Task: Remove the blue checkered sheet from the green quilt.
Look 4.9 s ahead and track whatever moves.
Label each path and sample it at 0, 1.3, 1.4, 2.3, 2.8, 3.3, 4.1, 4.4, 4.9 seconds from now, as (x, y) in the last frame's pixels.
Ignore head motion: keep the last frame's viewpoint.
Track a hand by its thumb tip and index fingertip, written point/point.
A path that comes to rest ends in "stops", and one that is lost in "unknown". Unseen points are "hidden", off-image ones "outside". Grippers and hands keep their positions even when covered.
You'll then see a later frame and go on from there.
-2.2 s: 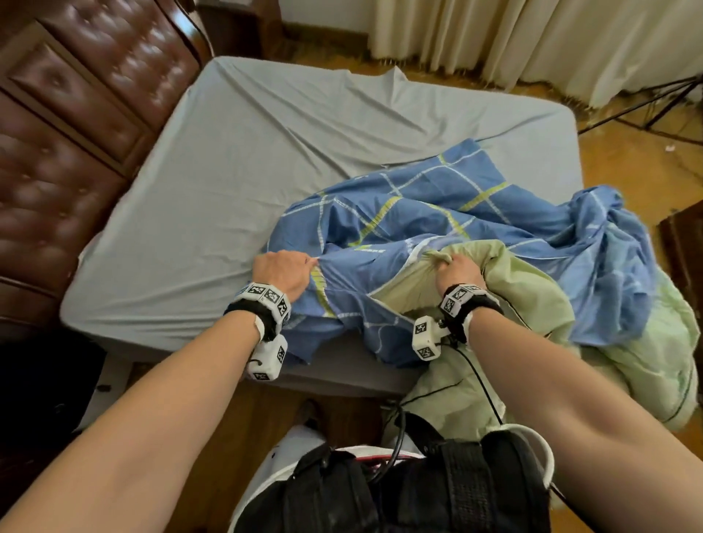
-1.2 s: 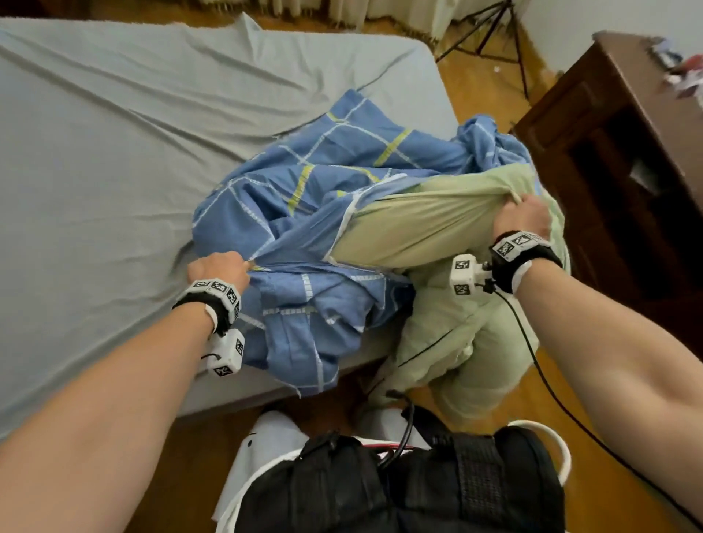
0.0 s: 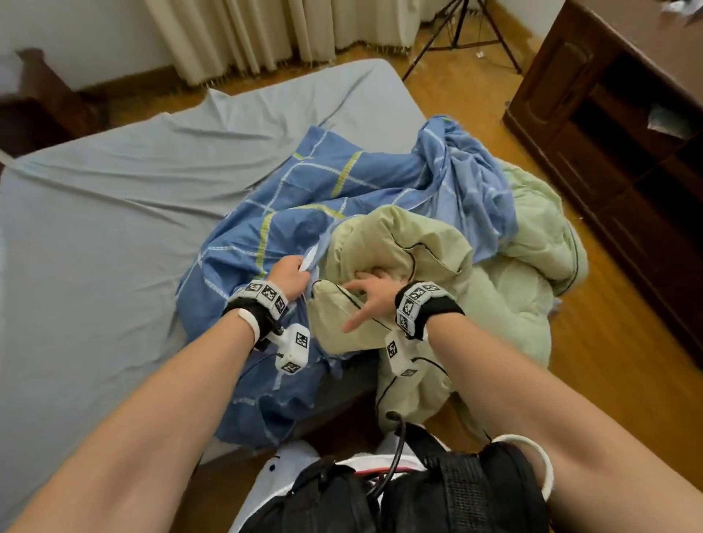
blue checkered sheet: (313, 214) (280, 311) (284, 308) (262, 256) (278, 236) (275, 232) (275, 228) (275, 222) (272, 211)
green quilt: (456, 280) (439, 396) (442, 396) (375, 356) (381, 340) (360, 340) (334, 333) (345, 339) (329, 328)
left hand: (303, 276)/(308, 279) (322, 414)/(281, 393) (331, 413)/(291, 375) (280, 369)/(298, 339) (237, 316)/(258, 308) (225, 314)/(248, 290) (197, 294)/(221, 269) (205, 272)/(231, 250) (197, 284)/(223, 258)
right hand: (344, 332)/(343, 290) outside outside (311, 369)/(311, 349) (428, 444)/(442, 429) (264, 369)/(302, 323) (285, 327)/(296, 326) (350, 371)/(357, 372) (232, 289)/(244, 274)

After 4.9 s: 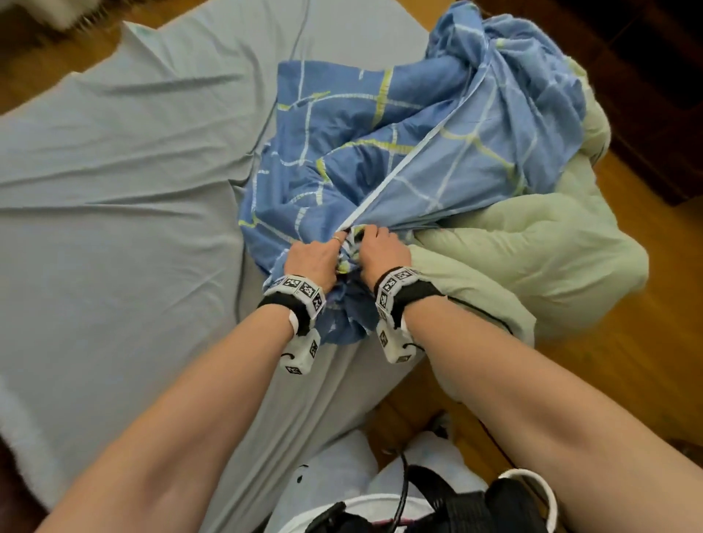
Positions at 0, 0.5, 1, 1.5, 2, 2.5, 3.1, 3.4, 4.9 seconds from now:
blue checkered sheet: (401, 148) (398, 150) (409, 154) (409, 163) (415, 154) (421, 156) (413, 141) (393, 162) (405, 152)
green quilt: (527, 258) (504, 271) (524, 266) (528, 271) (514, 265) (496, 282) (467, 271) (467, 279) (541, 203)
left hand: (328, 264)/(344, 225) (335, 238)/(362, 200) (391, 257)/(364, 216) (375, 285)/(352, 245) (354, 247)/(369, 225) (366, 250)/(372, 215) (239, 211)/(255, 177) (264, 255)/(262, 228) outside
right hand: (369, 257)/(372, 236) (550, 292)/(537, 285) (453, 267)/(443, 238) (381, 266)/(385, 263) (507, 280)/(500, 273) (543, 308)/(543, 291) (339, 238)/(336, 227) (302, 273)/(311, 272) outside

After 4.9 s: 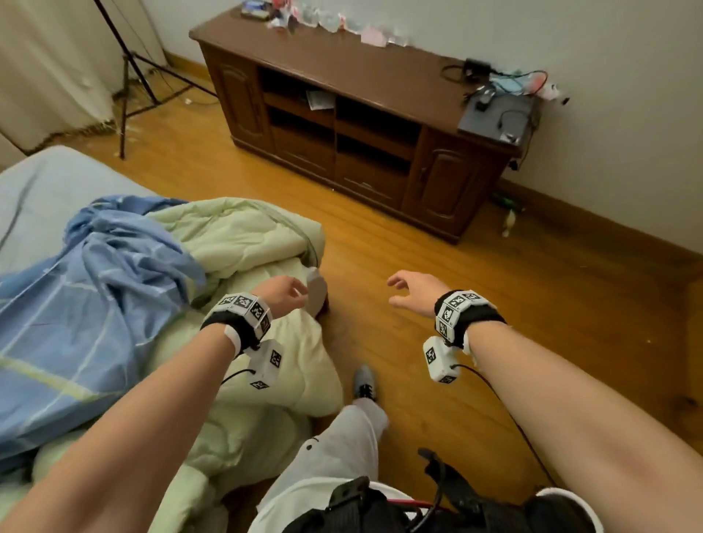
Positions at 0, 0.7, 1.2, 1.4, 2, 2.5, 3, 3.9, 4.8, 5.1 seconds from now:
blue checkered sheet: (82, 308) (82, 308) (82, 308) (82, 308) (82, 308) (82, 308) (82, 308) (2, 277) (37, 280) (46, 294)
left hand: (304, 299)/(306, 295) (357, 117)/(354, 118) (297, 93)/(292, 98) (267, 103)/(261, 109) (160, 109)/(155, 118) (171, 133)/(170, 146) (136, 182)/(131, 197) (110, 249)/(138, 268) (180, 258)/(181, 270) (174, 262)/(178, 257)
right hand: (387, 301)/(387, 284) (406, 110)/(401, 108) (322, 74)/(314, 78) (287, 72)/(279, 77) (160, 83)/(154, 90) (121, 120)/(110, 135) (83, 157)/(70, 172) (63, 250)/(61, 267) (129, 253)/(128, 265) (123, 286)/(126, 289)

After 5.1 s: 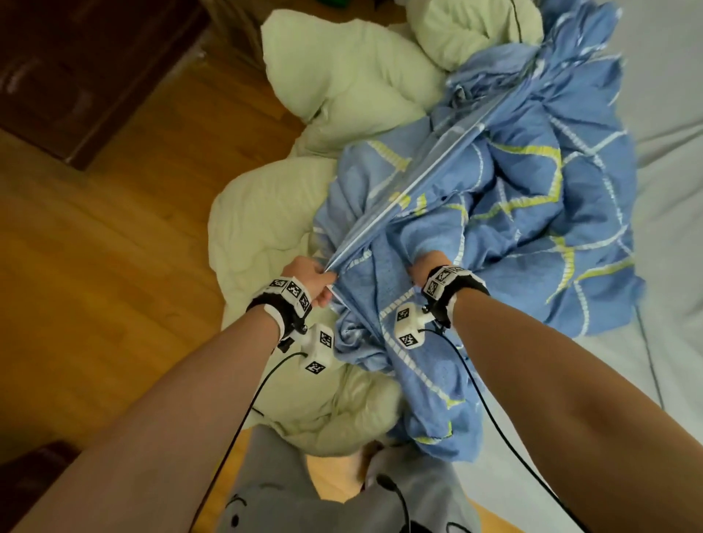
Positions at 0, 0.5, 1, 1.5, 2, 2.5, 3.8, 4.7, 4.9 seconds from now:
blue checkered sheet: (472, 214) (505, 218) (521, 228) (478, 222) (498, 247) (594, 306) (631, 349) (587, 330) (578, 336)
green quilt: (291, 220) (291, 220) (291, 220) (291, 220) (291, 220) (291, 220) (291, 220) (356, 261) (355, 262)
left hand: (334, 278)/(330, 286) (423, 258)/(420, 252) (441, 264)/(443, 260) (336, 218)/(329, 242) (393, 274)/(375, 257) (582, 405)/(562, 409) outside/(622, 526) (447, 382)/(431, 339) (421, 361)/(426, 346)
right hand: (406, 256)/(411, 262) outside/(699, 326) (656, 286)/(631, 301) (509, 268)/(498, 278) (593, 295)/(582, 314) outside outside (468, 412)/(491, 375) (461, 419)/(473, 407)

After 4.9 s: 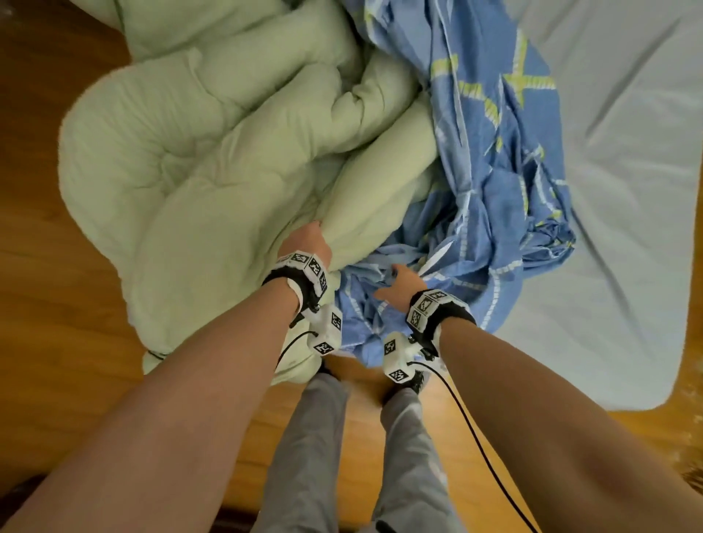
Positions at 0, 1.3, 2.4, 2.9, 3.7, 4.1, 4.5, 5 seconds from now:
blue checkered sheet: (483, 181) (419, 152) (432, 115) (450, 147) (440, 133) (445, 126) (453, 122) (453, 122)
green quilt: (242, 181) (193, 163) (212, 111) (226, 181) (230, 130) (245, 158) (182, 161) (116, 261)
left hand: (311, 243)/(318, 230) (336, 246)/(322, 201) (211, 206)/(201, 207) (423, 229)/(421, 188) (285, 208)/(294, 185) (348, 296)/(366, 264) (346, 243)/(347, 258) (301, 391)/(295, 372)
right hand: (378, 292)/(391, 278) (386, 221)/(438, 191) (496, 194)/(509, 192) (487, 219)/(491, 211) (561, 224)/(571, 216) (459, 236)/(476, 247) (410, 265)/(399, 227) (346, 468)/(293, 450)

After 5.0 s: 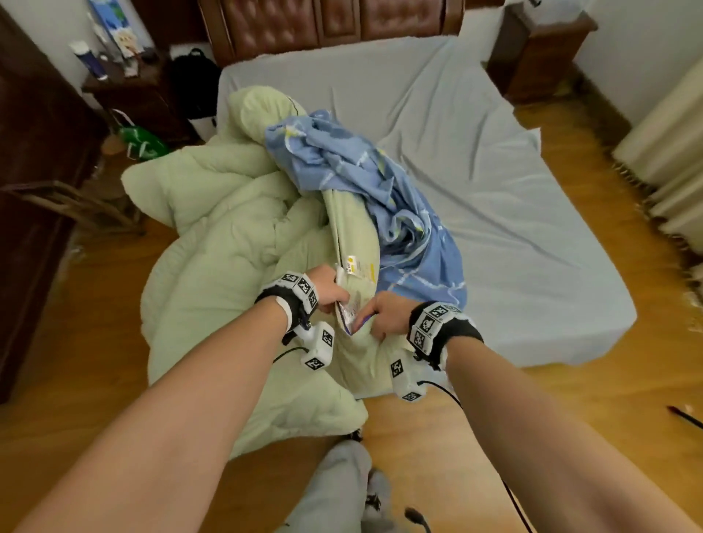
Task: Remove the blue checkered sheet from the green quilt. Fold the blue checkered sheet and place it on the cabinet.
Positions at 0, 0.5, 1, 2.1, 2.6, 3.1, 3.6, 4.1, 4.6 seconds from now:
blue checkered sheet: (384, 203) (384, 203) (384, 203) (384, 203) (384, 203) (384, 203) (384, 203) (384, 203) (365, 227)
green quilt: (253, 253) (245, 180) (245, 180) (245, 180) (245, 180) (245, 180) (257, 176) (259, 207) (239, 274)
left hand: (343, 304)/(337, 303) (305, 278)/(310, 276) outside outside (108, 12)/(118, 18) (193, 29)/(205, 32) (240, 64)/(253, 68) (223, 105)/(249, 108) (209, 129)/(233, 126)
right hand: (380, 334)/(349, 330) (349, 343)/(354, 341) (85, 278)/(93, 270) (47, 105)/(66, 107) (137, 54)/(166, 56) (206, 57)/(231, 52) (245, 90)/(254, 97) (223, 128)/(229, 136) (130, 205)/(136, 217)

